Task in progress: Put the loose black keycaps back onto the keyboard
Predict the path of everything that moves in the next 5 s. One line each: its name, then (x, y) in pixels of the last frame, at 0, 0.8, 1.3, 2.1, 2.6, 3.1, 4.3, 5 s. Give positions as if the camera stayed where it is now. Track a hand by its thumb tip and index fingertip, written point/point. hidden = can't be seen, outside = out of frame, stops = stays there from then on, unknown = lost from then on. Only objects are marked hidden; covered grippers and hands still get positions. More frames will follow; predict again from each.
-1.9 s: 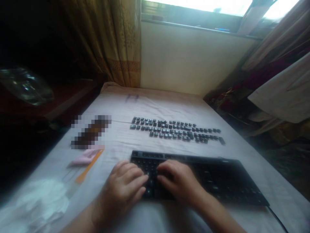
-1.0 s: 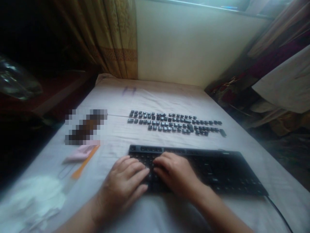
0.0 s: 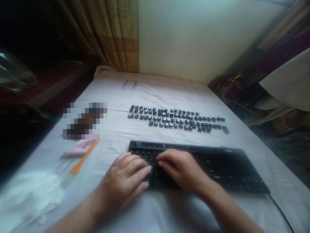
left hand: (144, 178)/(151, 170) (145, 178)/(153, 169) (146, 177)/(152, 167) (146, 177)/(152, 167) (145, 177)/(152, 169) (145, 177)/(151, 169) (145, 177)/(153, 169) (132, 165)/(139, 157)
right hand: (160, 163)/(155, 164) (158, 163)/(152, 165) (158, 166)/(151, 163) (158, 165)/(152, 163) (161, 165)/(155, 164) (158, 165)/(153, 166) (159, 163)/(157, 169) (163, 157)/(163, 162)

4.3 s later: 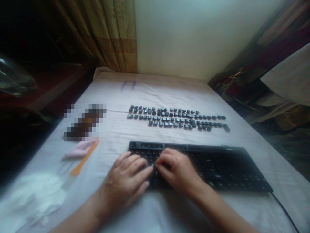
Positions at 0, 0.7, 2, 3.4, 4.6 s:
black keycap: (150, 123) (150, 123) (151, 126) (161, 168) (160, 168)
left hand: (145, 178)/(153, 170) (132, 166)/(139, 157) (131, 163)/(138, 156) (155, 187)/(159, 173) (157, 186)/(159, 171)
right hand: (158, 163)/(157, 170) (163, 158)/(162, 163) (155, 129)/(154, 128) (166, 169)/(162, 168) (162, 164)/(160, 169)

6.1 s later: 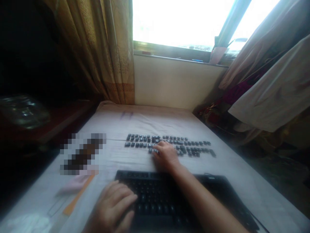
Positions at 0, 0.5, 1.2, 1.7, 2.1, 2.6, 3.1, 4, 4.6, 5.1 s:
black keycap: (151, 151) (151, 151) (151, 198) (150, 200) (150, 198) (149, 199) (151, 198) hidden hidden hidden
black keycap: (156, 151) (156, 151) (156, 151) (156, 151) (156, 151) (156, 151) (156, 151) (155, 150) (156, 162) (157, 199)
left hand: (125, 208)/(135, 200) (128, 207)/(137, 200) (139, 214)/(148, 210) (140, 214)/(150, 202) (143, 216)/(150, 203) (144, 216)/(150, 204) (143, 215)/(150, 204) (144, 214)/(148, 203) (141, 215)/(149, 204) (144, 215)/(151, 204)
right hand: (154, 152)/(152, 150) (152, 151)/(151, 151) (154, 201)/(151, 198) (153, 201)/(150, 198) (153, 195)/(150, 200) (153, 195)/(151, 202) (156, 193)/(153, 199) (156, 152)/(155, 151) (159, 165)/(157, 162) (160, 203)/(157, 198)

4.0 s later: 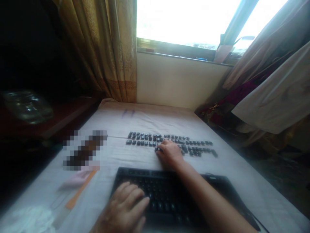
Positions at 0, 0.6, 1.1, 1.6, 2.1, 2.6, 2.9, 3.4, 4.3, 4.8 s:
black keycap: (157, 149) (158, 160) (159, 197) (159, 198) (158, 197) (158, 197) (158, 196) hidden hidden hidden
black keycap: (162, 150) (162, 150) (162, 150) (162, 150) (162, 150) (162, 150) (162, 150) (162, 150) (162, 149) (164, 160)
left hand: (145, 211)/(150, 201) (142, 212)/(150, 202) (145, 212)/(152, 201) (152, 216)/(158, 200) (153, 216)/(157, 201) (153, 216)/(158, 202) (153, 217)/(157, 201) (153, 216)/(158, 201) (128, 162)/(130, 161) (127, 166)/(130, 164)
right hand: (158, 151)/(157, 149) (160, 163)/(158, 160) (161, 201)/(158, 196) (161, 199)/(157, 197) (160, 198)/(157, 198) (159, 198)/(158, 201) (162, 194)/(157, 196) (171, 176)/(175, 188) (164, 152)/(161, 148) (167, 164)/(164, 161)

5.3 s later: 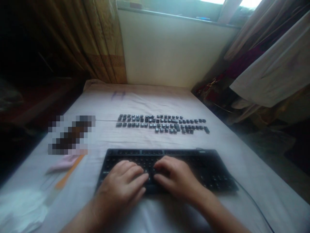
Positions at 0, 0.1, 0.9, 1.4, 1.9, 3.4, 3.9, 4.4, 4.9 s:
black keycap: (157, 130) (157, 130) (157, 130) (157, 130) (157, 130) (157, 130) (156, 131) (155, 132) (160, 155)
left hand: (142, 183)/(149, 177) (145, 186)/(152, 177) (146, 187)/(152, 176) (146, 187)/(152, 176) (150, 187)/(153, 175) (149, 187)/(151, 176) stops
right hand: (158, 176)/(155, 172) (157, 176)/(154, 173) (156, 175)/(152, 173) (156, 168)/(152, 171) (155, 168)/(154, 172) (162, 129)/(159, 128) (158, 131)/(157, 130) (157, 134)/(157, 132) (162, 158)/(160, 155)

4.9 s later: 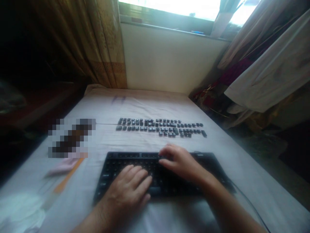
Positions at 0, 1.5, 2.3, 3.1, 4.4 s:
black keycap: (160, 157) (159, 174) stops
left hand: (147, 190)/(152, 179) (156, 195)/(159, 180) stops
right hand: (162, 161)/(159, 158) (161, 176)/(159, 175) (160, 171)/(158, 174) stops

